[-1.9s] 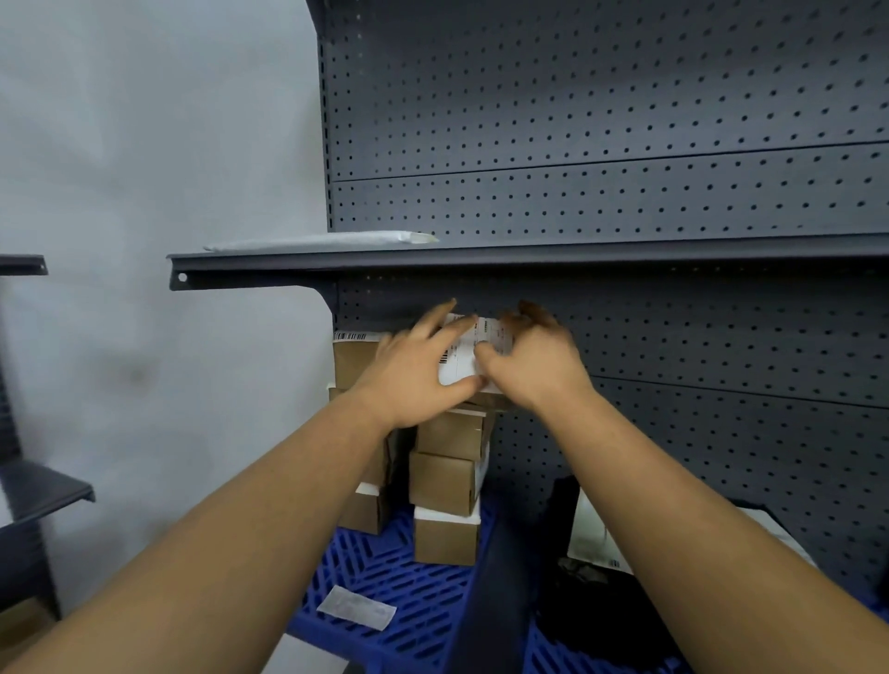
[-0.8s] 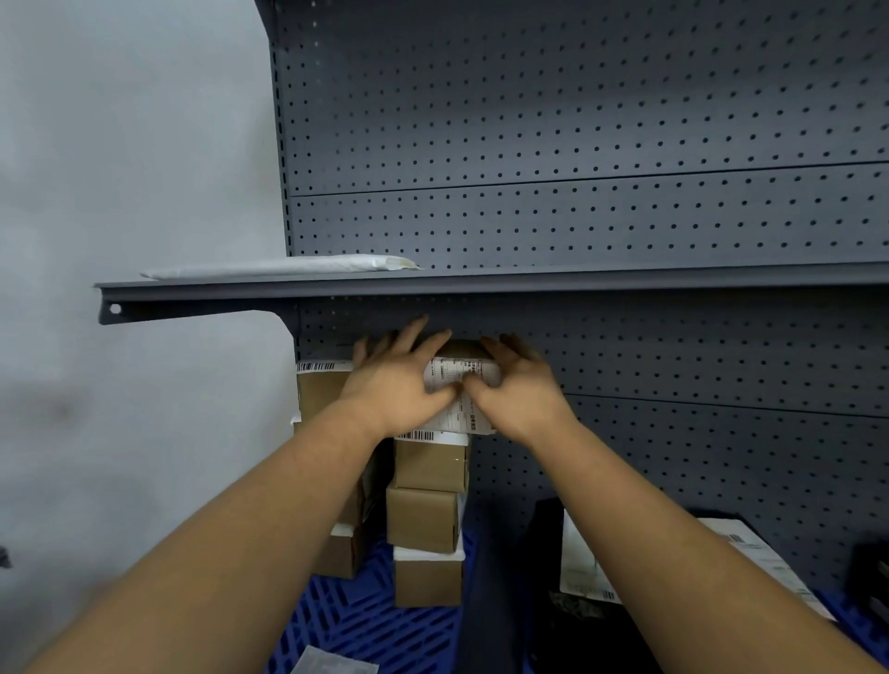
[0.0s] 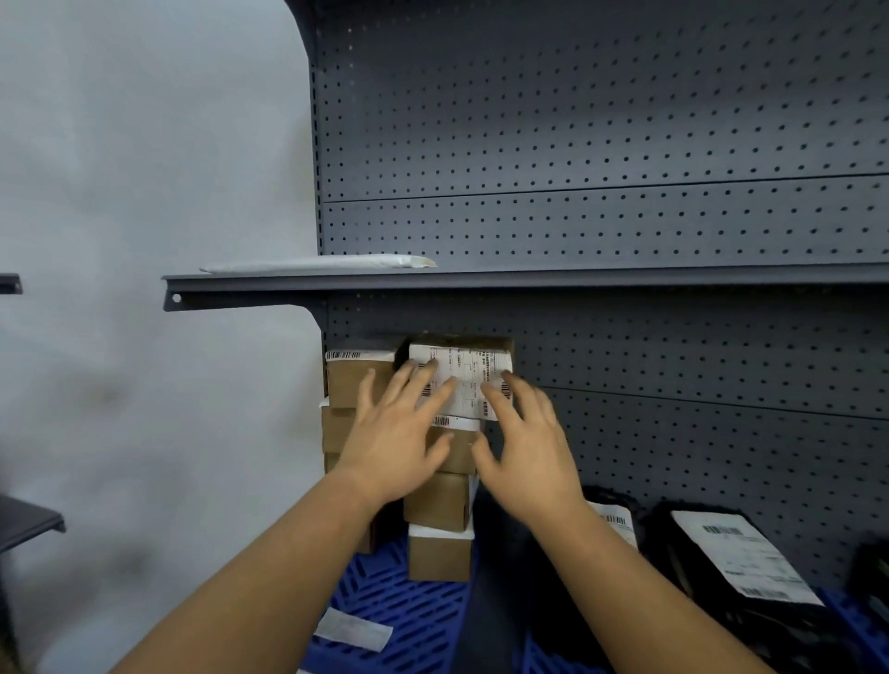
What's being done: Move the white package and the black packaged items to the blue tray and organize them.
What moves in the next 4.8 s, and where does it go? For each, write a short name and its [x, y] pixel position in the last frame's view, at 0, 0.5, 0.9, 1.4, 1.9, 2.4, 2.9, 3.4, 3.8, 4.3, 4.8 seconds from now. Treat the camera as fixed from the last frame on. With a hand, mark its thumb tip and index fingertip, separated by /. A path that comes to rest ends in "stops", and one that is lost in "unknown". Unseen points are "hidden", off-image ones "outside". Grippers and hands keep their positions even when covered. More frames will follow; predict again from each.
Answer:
cardboard box with white shipping label: [461, 375] [465, 378] [471, 374] [474, 376] [477, 378] [482, 380] [469, 366] [462, 379] [454, 374] [455, 376] [463, 373]
left hand: [453, 427]/[454, 368] [453, 441]/[456, 381] [451, 432]/[457, 376] [460, 419]/[469, 358] [445, 427]/[452, 368] [443, 432]/[466, 365] [472, 405]/[459, 347] [477, 385]/[467, 337] [470, 402]/[464, 361] [445, 430]/[452, 384] [474, 455]/[475, 408]
right hand: [477, 434]/[485, 383] [466, 451]/[474, 401] [471, 422]/[478, 364] [477, 432]/[481, 378] [481, 430]/[487, 383] [488, 429]/[493, 377] [487, 440]/[494, 390] [487, 437]/[496, 378] [475, 444]/[480, 392] [463, 437]/[472, 383] [489, 465]/[507, 412]

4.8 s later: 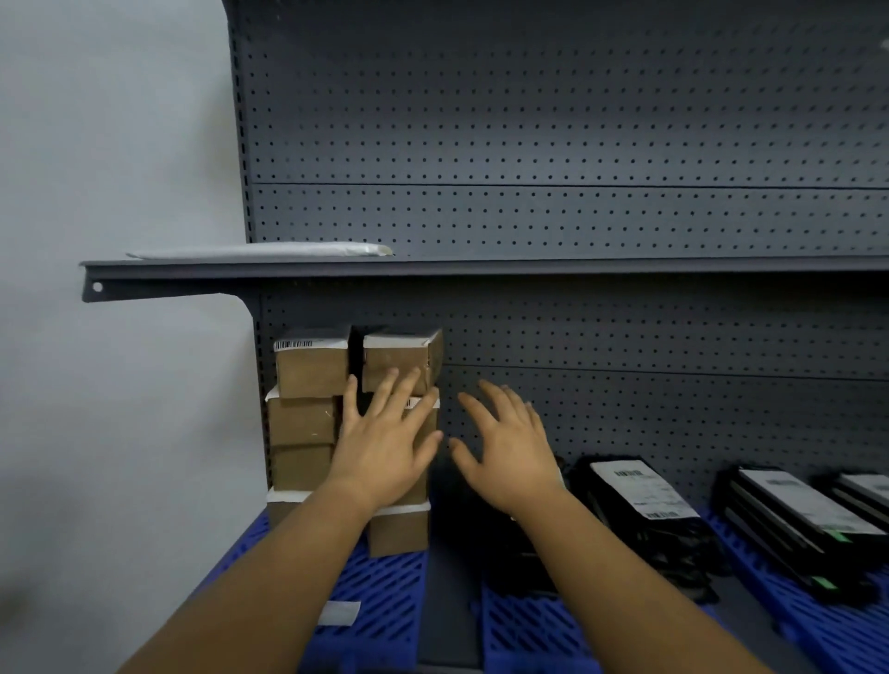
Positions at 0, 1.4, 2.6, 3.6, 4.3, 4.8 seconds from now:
left hand: [438, 429]/[433, 387] [881, 505]/[849, 456] outside outside outside outside
right hand: [451, 437]/[463, 389] outside outside outside outside outside

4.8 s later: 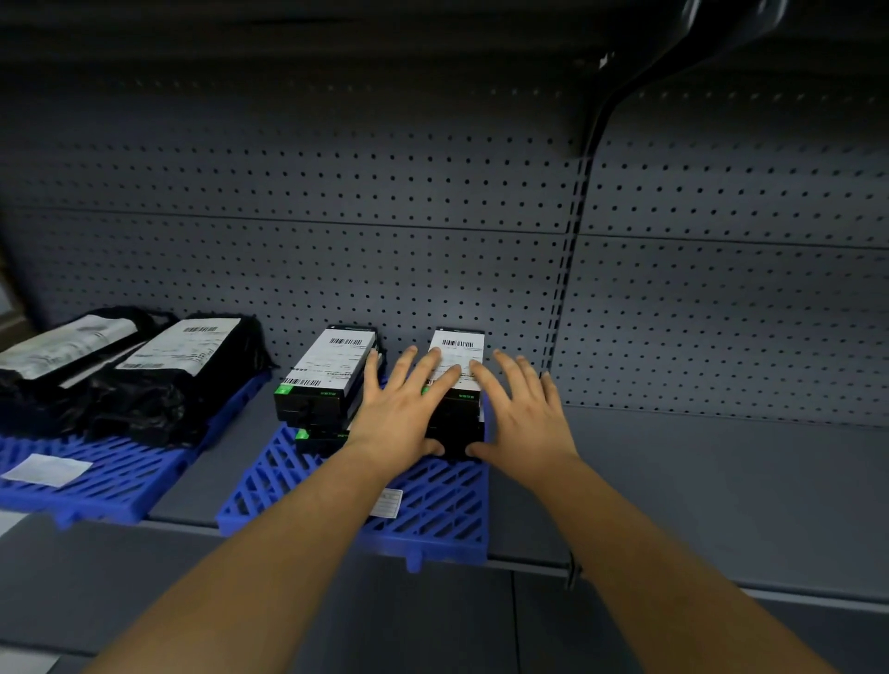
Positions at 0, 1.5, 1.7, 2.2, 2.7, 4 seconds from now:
left hand: [445, 442]/[455, 357] [430, 407]/[433, 333] [433, 414]/[440, 348] [437, 414]/[445, 364] [436, 431]/[446, 348] [319, 426]/[325, 347]
right hand: [464, 445]/[476, 357] [456, 407]/[466, 340] [457, 421]/[459, 361] [459, 416]/[464, 364] [458, 430]/[463, 354] [332, 426]/[354, 352]

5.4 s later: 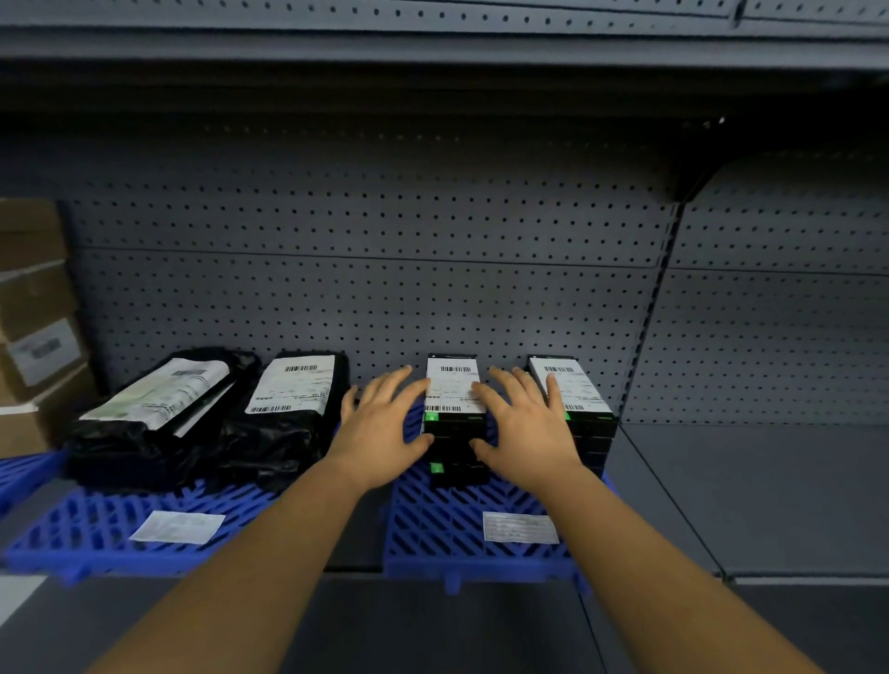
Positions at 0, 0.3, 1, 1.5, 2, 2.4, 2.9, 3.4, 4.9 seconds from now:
left hand: [434, 431]/[427, 374] [435, 424]/[436, 386] [439, 430]/[446, 387] [446, 443]/[448, 382] [447, 474]/[444, 381] [437, 464]/[441, 376] [450, 449]/[442, 383] [439, 429]/[445, 388] [387, 428]/[385, 378]
right hand: [469, 437]/[474, 378] [465, 428]/[473, 379] [463, 430]/[470, 379] [466, 443]/[473, 378] [454, 469]/[459, 379] [465, 470]/[463, 387] [457, 450]/[467, 382] [462, 435]/[470, 385] [416, 424]/[426, 380]

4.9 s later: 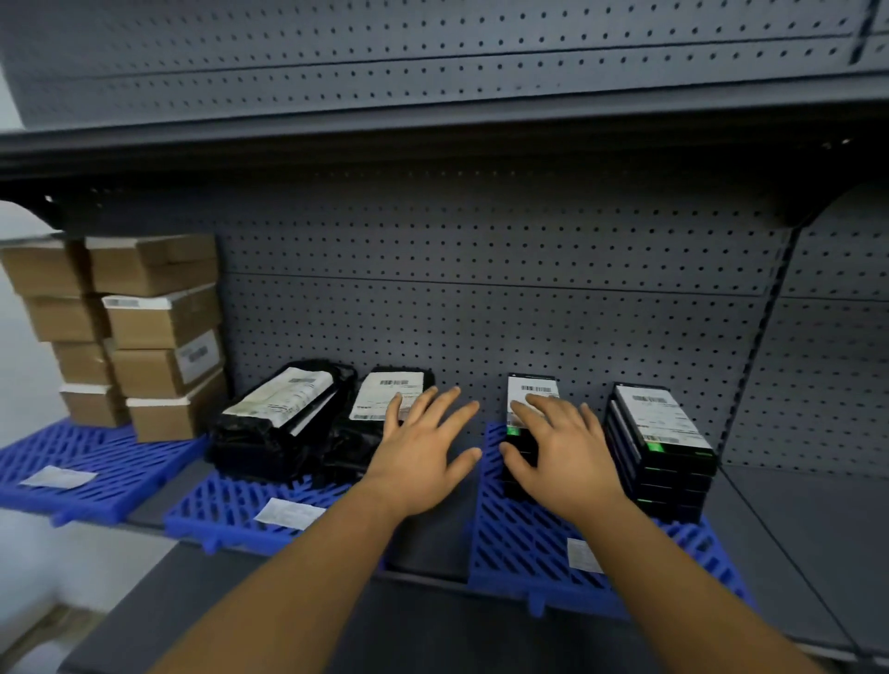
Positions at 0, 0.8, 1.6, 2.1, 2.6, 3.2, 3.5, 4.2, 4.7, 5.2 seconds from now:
left hand: [477, 443]/[475, 395] [331, 463]/[343, 401] [353, 441]/[363, 396] [282, 424]/[302, 377] [235, 449]/[254, 390] [231, 450]/[246, 388] [233, 452]/[243, 390] [109, 403]/[134, 348] [29, 299]/[44, 250] [93, 266]/[93, 218]
right hand: [504, 441]/[513, 400] [350, 468]/[366, 402] [358, 452]/[380, 400] [279, 442]/[311, 388] [247, 443]/[268, 392] [241, 442]/[265, 391] [246, 439]/[266, 386] [121, 393]/[170, 346] [64, 293]/[95, 252] [127, 267]/[125, 214]

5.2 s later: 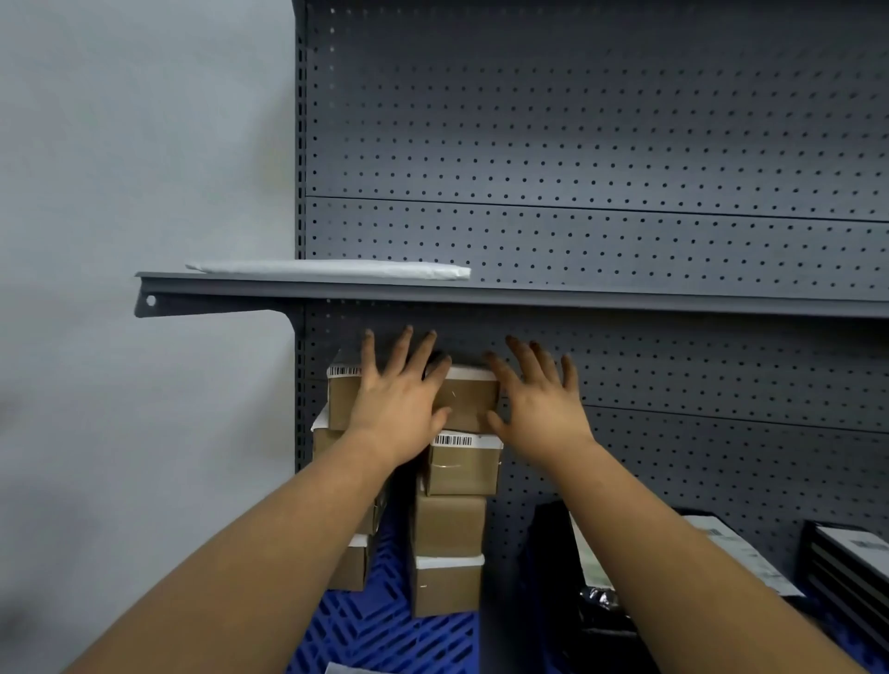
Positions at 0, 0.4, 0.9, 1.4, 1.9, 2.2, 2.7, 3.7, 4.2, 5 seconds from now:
left hand: [453, 402]/[449, 347] [464, 429]/[453, 350] [450, 433]/[456, 352] [436, 521]/[441, 440] [422, 517]/[436, 439] [427, 509]/[442, 439] [438, 529]/[448, 456] [419, 558]/[449, 484] [444, 516]/[461, 443] [324, 466]/[325, 397]
right hand: [486, 404]/[488, 345] [473, 426]/[487, 352] [472, 448]/[493, 363] [469, 505]/[490, 412] [459, 537]/[474, 440] [465, 531]/[476, 440] [477, 530]/[481, 450] [472, 562]/[468, 481] [486, 515]/[480, 437] [361, 489]/[356, 418]

